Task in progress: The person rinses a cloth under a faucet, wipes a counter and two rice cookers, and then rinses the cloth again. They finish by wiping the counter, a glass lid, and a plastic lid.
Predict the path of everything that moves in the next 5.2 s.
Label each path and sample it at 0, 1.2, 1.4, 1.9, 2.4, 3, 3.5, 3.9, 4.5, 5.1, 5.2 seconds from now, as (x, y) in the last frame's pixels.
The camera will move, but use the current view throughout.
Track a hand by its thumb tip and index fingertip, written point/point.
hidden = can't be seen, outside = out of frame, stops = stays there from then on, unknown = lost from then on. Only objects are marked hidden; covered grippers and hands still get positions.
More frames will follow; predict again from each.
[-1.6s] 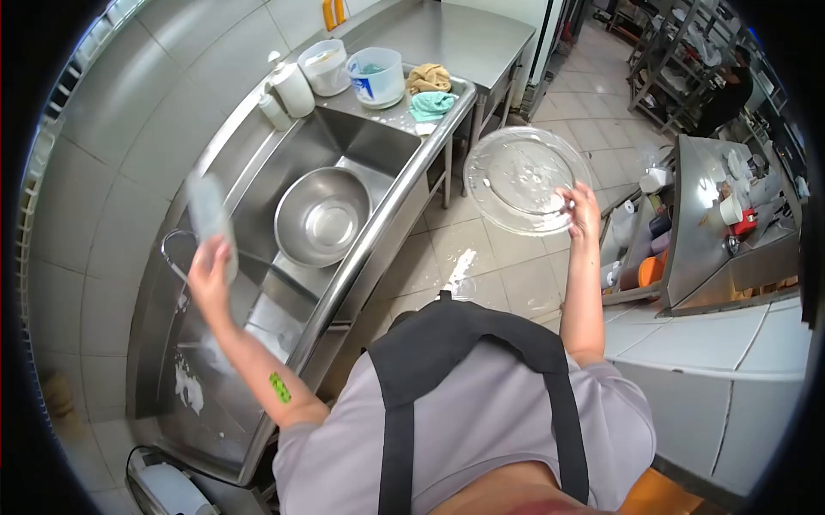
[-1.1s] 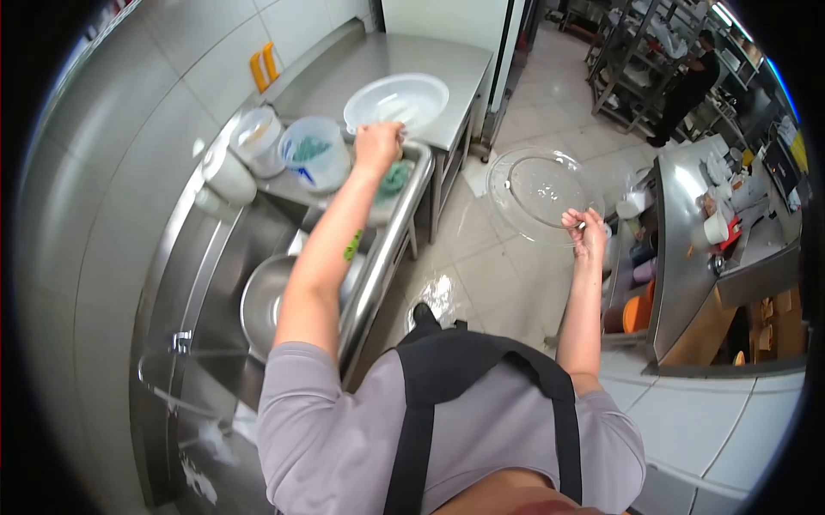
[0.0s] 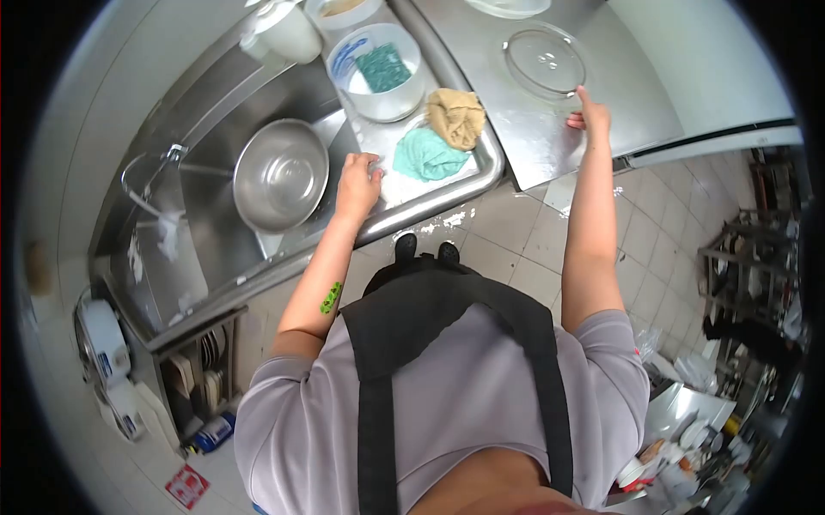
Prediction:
clear glass lid: (544, 61) (521, 54) stops
mint green cloth: (428, 154) (146, 238) (147, 238) (217, 233) (204, 250) (217, 225) stops
tan cloth: (455, 116) (141, 244) (164, 246) (201, 228) (212, 269) (199, 242) (163, 237) (180, 287) (171, 234) (169, 222) (161, 197)
left hand: (383, 174)/(378, 159) (181, 338)/(183, 329) (168, 333)/(170, 326) (148, 324)/(150, 325) (148, 322)/(150, 323) (147, 322)/(149, 323) (148, 324)/(149, 324) (153, 315)/(154, 314) (161, 222)/(167, 222) (165, 185)/(169, 183) (159, 189)/(164, 187)
right hand: (576, 88)/(576, 107) (142, 240)/(135, 222) (141, 229)/(146, 218) (211, 234)/(206, 224) (220, 280)/(217, 276) (190, 231)/(197, 230) (158, 237)/(161, 233) (181, 311)/(182, 313) (154, 214)/(155, 211) (134, 207)/(142, 211) (139, 202)/(146, 205)

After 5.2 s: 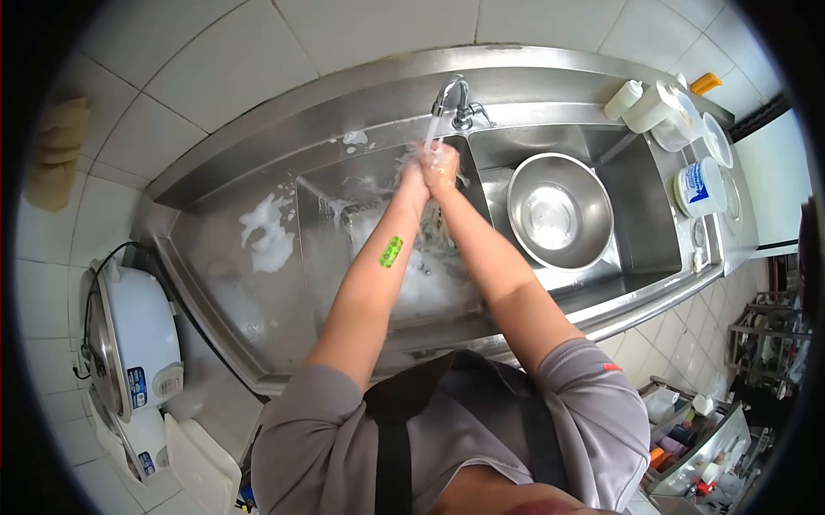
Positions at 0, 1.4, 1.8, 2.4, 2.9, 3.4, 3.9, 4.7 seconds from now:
tan cloth: (434, 161) (424, 189) (419, 183) (425, 176) (431, 170) (442, 160) (522, 196) (688, 113)
left hand: (423, 147)/(435, 150) (428, 147)/(443, 156) (420, 152)/(429, 163) (404, 159)/(424, 158) (418, 146)/(437, 148) (460, 174)/(452, 177) (475, 184)/(474, 184) (413, 210)/(420, 211)
right hand: (420, 144)/(425, 158) (418, 143)/(421, 152) (434, 149)/(422, 152) (410, 165)/(415, 168) (421, 148)/(418, 142) (410, 127)/(406, 134) (535, 191)/(531, 176) (445, 213)/(446, 217)

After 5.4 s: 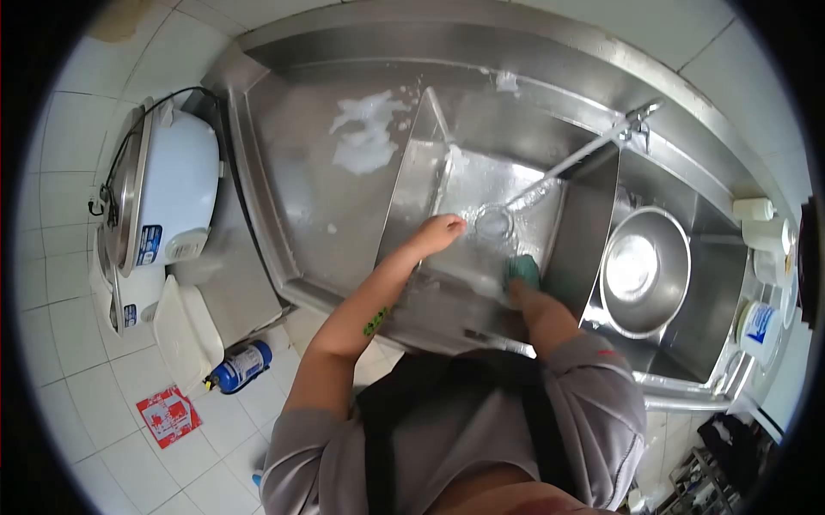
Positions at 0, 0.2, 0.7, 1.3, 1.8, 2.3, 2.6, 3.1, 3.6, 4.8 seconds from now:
mint green cloth: (522, 272) (519, 269) (498, 238) (573, 192) (590, 188) (592, 172) (593, 161) (609, 193) (603, 185) (591, 191)
left hand: (463, 229)/(462, 225) (472, 247)/(470, 241) (485, 231)/(485, 215) (571, 153)/(571, 142) (552, 138)/(537, 131) (595, 118)/(591, 123) (568, 111)/(582, 125) (593, 121)/(605, 146) (590, 138)/(586, 142) (597, 142)/(590, 135)
right hand: (508, 280)/(510, 269) (513, 272)/(522, 270) (504, 239)/(493, 223) (583, 120)/(575, 121) (571, 127)/(572, 131) (577, 150)/(574, 141) (591, 131)/(584, 141) (607, 127)/(603, 134) (587, 132)/(577, 132) (584, 142)/(583, 132)

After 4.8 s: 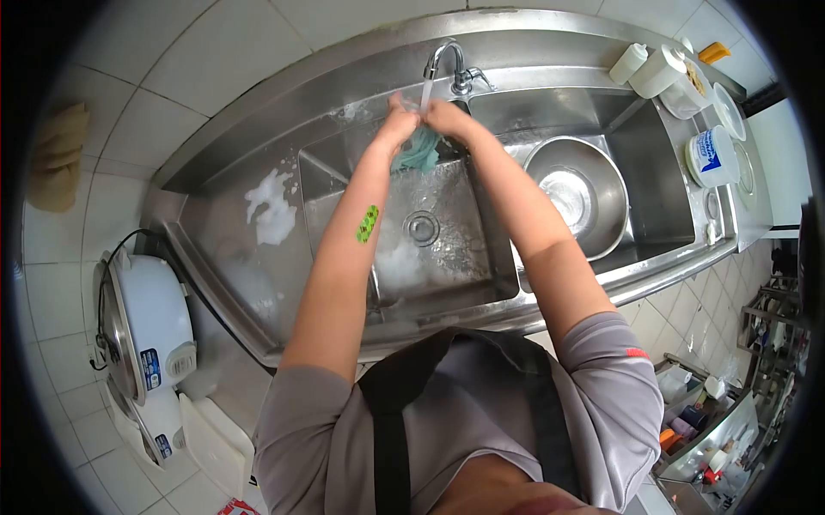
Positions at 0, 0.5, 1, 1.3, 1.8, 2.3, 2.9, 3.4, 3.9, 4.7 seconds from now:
mint green cloth: (416, 149) (437, 124) (432, 155) (417, 156) (400, 106) (423, 152) (426, 150) (441, 135) (435, 151) (395, 157)
left hand: (424, 111)/(422, 109) (428, 126)/(426, 130) (426, 151)/(431, 157) (416, 146)/(421, 136) (354, 91)/(372, 84) (409, 122)/(427, 127) (428, 134)/(425, 120) (427, 147)/(427, 144) (414, 120)/(429, 122) (385, 129)/(408, 127)
right hand: (412, 118)/(412, 111) (460, 79)/(448, 84) (409, 85)/(416, 92) (406, 117)/(405, 120) (428, 101)/(424, 92) (420, 117)/(424, 116) (401, 108)/(395, 109) (451, 79)/(454, 83) (408, 112)/(405, 119) (392, 170)/(384, 152)

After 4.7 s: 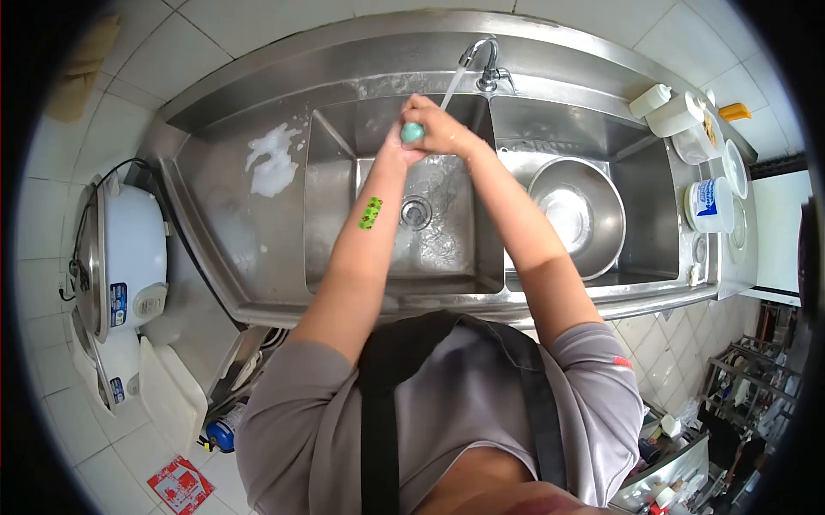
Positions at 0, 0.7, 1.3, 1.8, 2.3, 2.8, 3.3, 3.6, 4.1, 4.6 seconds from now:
mint green cloth: (412, 133) (337, 148) (304, 192) (282, 225) (192, 299) (194, 289) (201, 339) (202, 343) (199, 350) (194, 341)
white rectangular plastic lid: (173, 393) (173, 393) (173, 393) (173, 393) (173, 393) (173, 393) (191, 438) outside outside outside
left hand: (408, 105)/(431, 108) (299, 118)/(319, 159) (395, 236)/(389, 226) (206, 235)/(236, 216) (139, 311)/(156, 307) (202, 424)/(216, 412) (211, 482)/(210, 470) outside outside outside
right hand: (407, 143)/(405, 124) (322, 130)/(319, 141) (311, 226)/(319, 228) (322, 206)/(317, 197) (154, 241)/(158, 229) (190, 312)/(177, 286) (206, 352)/(192, 348) (206, 353)/(193, 349) (204, 356)/(191, 352) (210, 355)/(192, 347)

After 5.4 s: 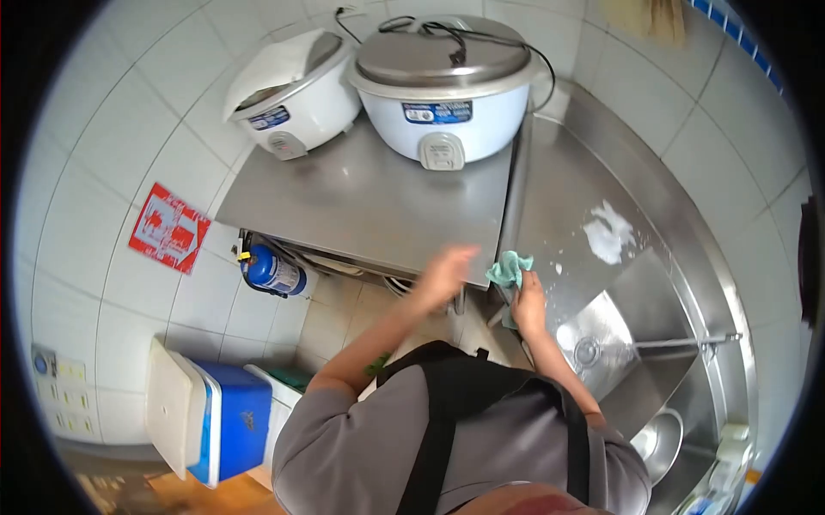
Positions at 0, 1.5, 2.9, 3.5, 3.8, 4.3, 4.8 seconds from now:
mint green cloth: (511, 273) (464, 227) (475, 244) (509, 272) (577, 349) (534, 239) (645, 249)
white towel: (272, 67) (272, 67) (222, 138) (279, 69) stops
black power cord with plug: (346, 24) (363, 47) (327, 120) stops
left hand: (470, 267)/(473, 250) (343, 11)/(339, 17) (201, 110)/(193, 102) (263, 31)/(268, 26) (387, 150)/(393, 148) (527, 209)/(517, 192) (523, 209)/(516, 192)
right hand: (521, 288)/(523, 269) (473, 232)/(477, 225) (490, 233)/(493, 231) (501, 271)/(517, 267) (575, 348)/(576, 350) (536, 248)/(543, 225) (646, 252)/(649, 243)

